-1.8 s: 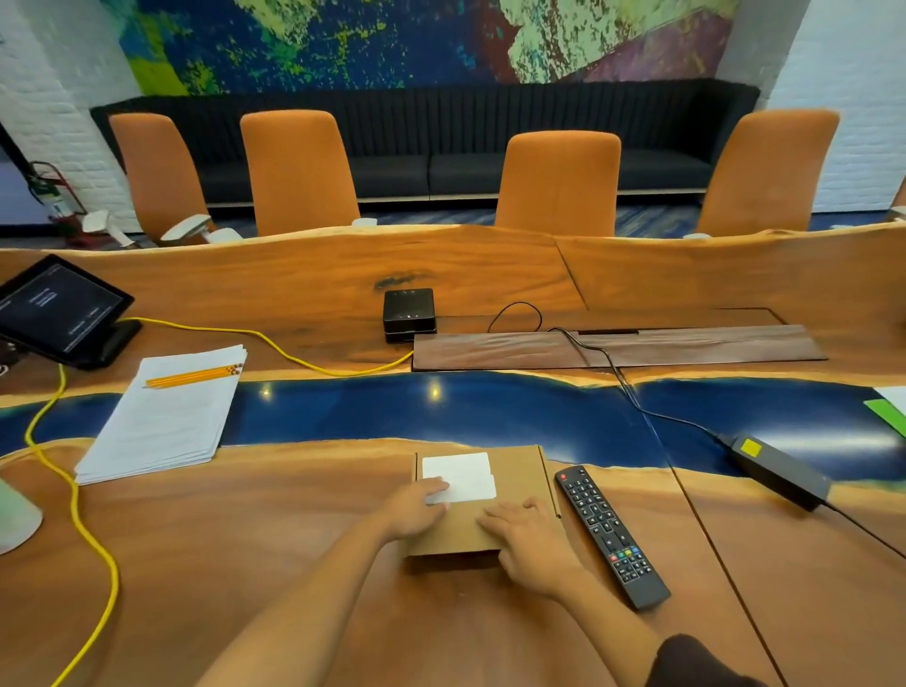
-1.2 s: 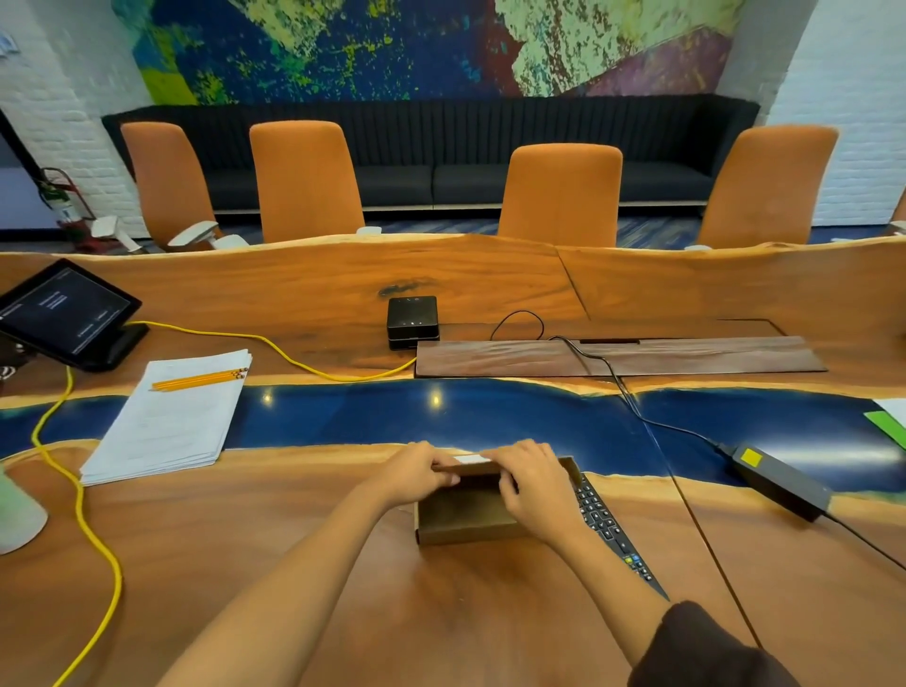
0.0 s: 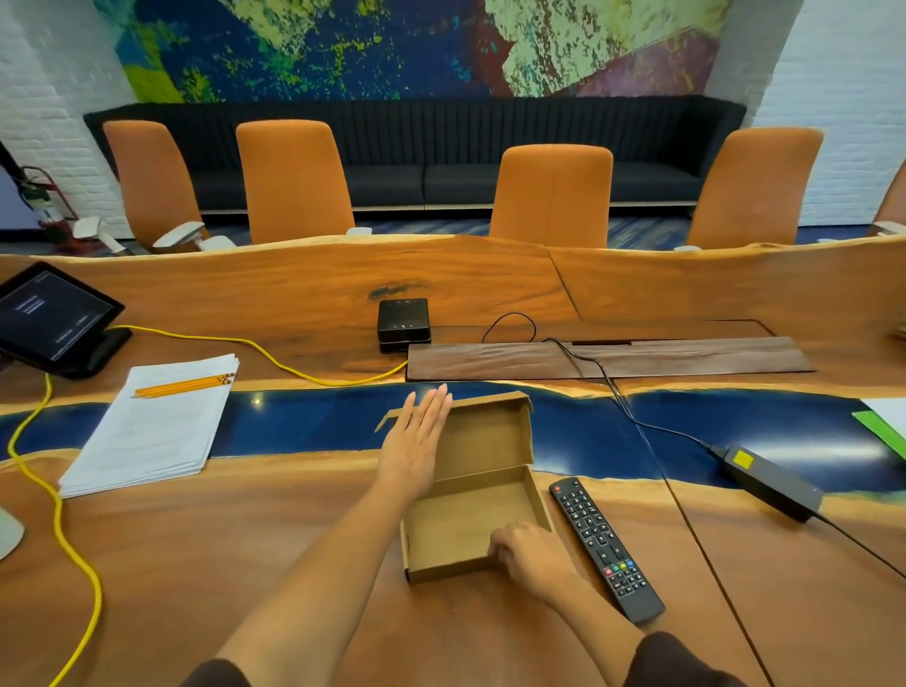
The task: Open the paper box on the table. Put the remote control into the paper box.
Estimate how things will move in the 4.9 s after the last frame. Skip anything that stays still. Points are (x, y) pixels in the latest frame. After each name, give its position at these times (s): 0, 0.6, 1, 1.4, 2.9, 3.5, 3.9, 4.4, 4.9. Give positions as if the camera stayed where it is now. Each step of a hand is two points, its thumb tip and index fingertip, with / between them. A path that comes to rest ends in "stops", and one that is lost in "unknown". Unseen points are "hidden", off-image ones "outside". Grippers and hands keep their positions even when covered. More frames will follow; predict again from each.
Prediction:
black remote control: (604, 547) (604, 547) (604, 547) (604, 547) (504, 504) (471, 534) stops
left hand: (428, 439)/(448, 392) (430, 505)/(422, 461) (413, 509)/(417, 469) (423, 505)/(427, 463) (409, 510)/(412, 474) (405, 516)/(398, 482) (401, 514)/(395, 481) (401, 515)/(396, 481) (397, 525)/(397, 488)
right hand: (507, 545)/(491, 549) (508, 547)/(490, 554) (510, 546)/(490, 556) (528, 515)/(515, 510) (510, 517)/(494, 473) (487, 537)/(460, 501) (510, 507)/(501, 473) (535, 530)/(527, 504) (530, 532)/(522, 510)

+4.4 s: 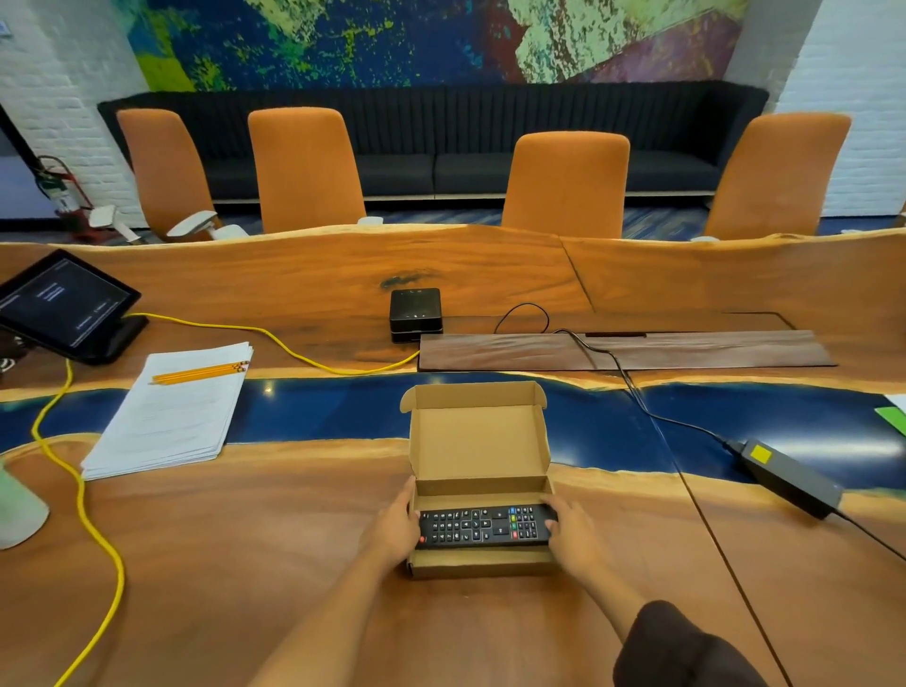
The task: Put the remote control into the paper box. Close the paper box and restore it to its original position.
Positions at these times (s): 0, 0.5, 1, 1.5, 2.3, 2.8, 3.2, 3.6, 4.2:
brown cardboard box with white label: (480, 484) (480, 484) (484, 480) (485, 489) (488, 520) (487, 521) (486, 524) (488, 530) (491, 533)
left hand: (414, 503)/(409, 470) (411, 513)/(410, 477) (409, 484)/(395, 454) (408, 503)/(415, 472) (407, 487)/(416, 477) (409, 481)/(426, 478) (414, 473)/(435, 478) (421, 499)/(422, 479) (428, 507)/(427, 501)
right hand: (548, 521)/(540, 495) (543, 523)/(535, 500) (549, 475)/(562, 444) (549, 474)/(549, 440) (559, 493)/(544, 473) (551, 499)/(550, 479) (553, 505)/(550, 487) (550, 494)/(541, 508) (548, 493)/(531, 484)

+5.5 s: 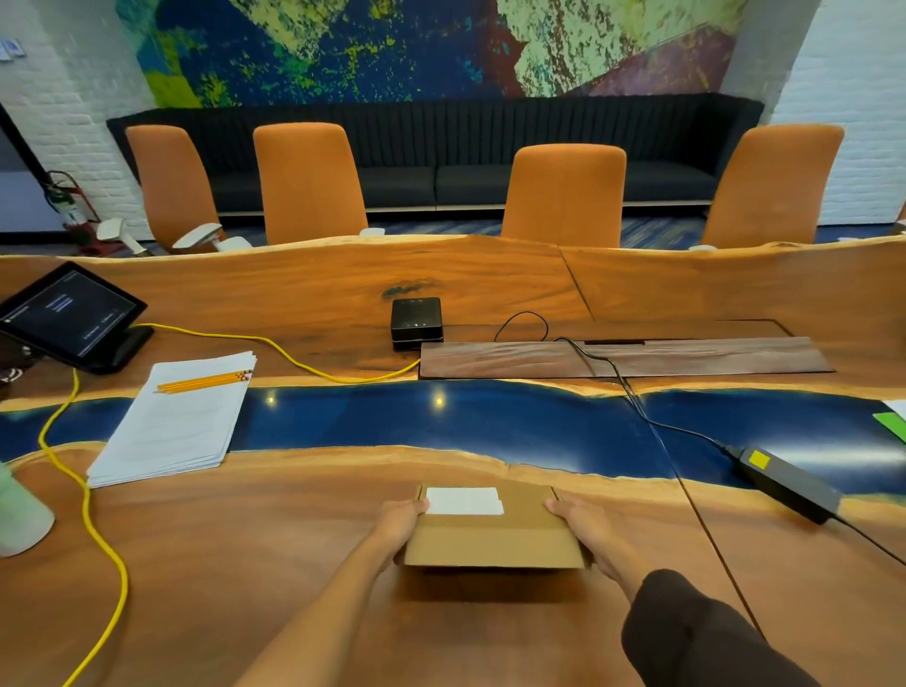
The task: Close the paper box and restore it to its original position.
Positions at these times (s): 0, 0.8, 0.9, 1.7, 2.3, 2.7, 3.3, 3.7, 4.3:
brown cardboard box with white label: (491, 527) (495, 496) (494, 493) (489, 489) stops
left hand: (427, 501)/(429, 508) (447, 482)/(423, 463) (436, 473)/(412, 455) (440, 498)/(414, 460) (447, 485)/(407, 437) (446, 487)/(421, 427) (447, 481)/(435, 451) (430, 450)/(431, 439) (432, 471)/(415, 448)
right hand: (546, 500)/(544, 510) (586, 447)/(572, 469) (587, 441)/(570, 460) (540, 482)/(561, 447) (539, 473)/(555, 429) (539, 473)/(551, 432) (544, 468)/(544, 440) (538, 449)/(544, 441) (556, 455)/(554, 440)

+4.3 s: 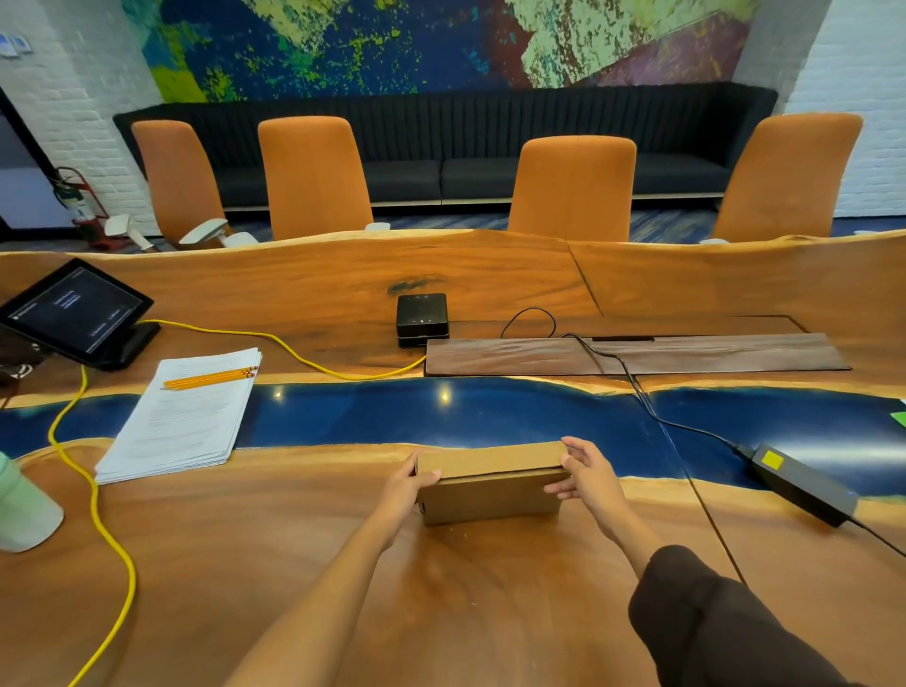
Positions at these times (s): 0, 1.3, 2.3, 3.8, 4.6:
brown cardboard box with white label: (491, 483) (492, 489) (517, 495) (512, 508) (512, 482)
left hand: (438, 471)/(421, 447) (476, 468)/(430, 470) (490, 493)/(454, 477) (488, 547)/(489, 505) (492, 527)/(490, 480)
right hand: (564, 455)/(562, 439) (514, 462)/(544, 452) (540, 505)/(569, 482) (541, 538)/(531, 504) (557, 511)/(540, 480)

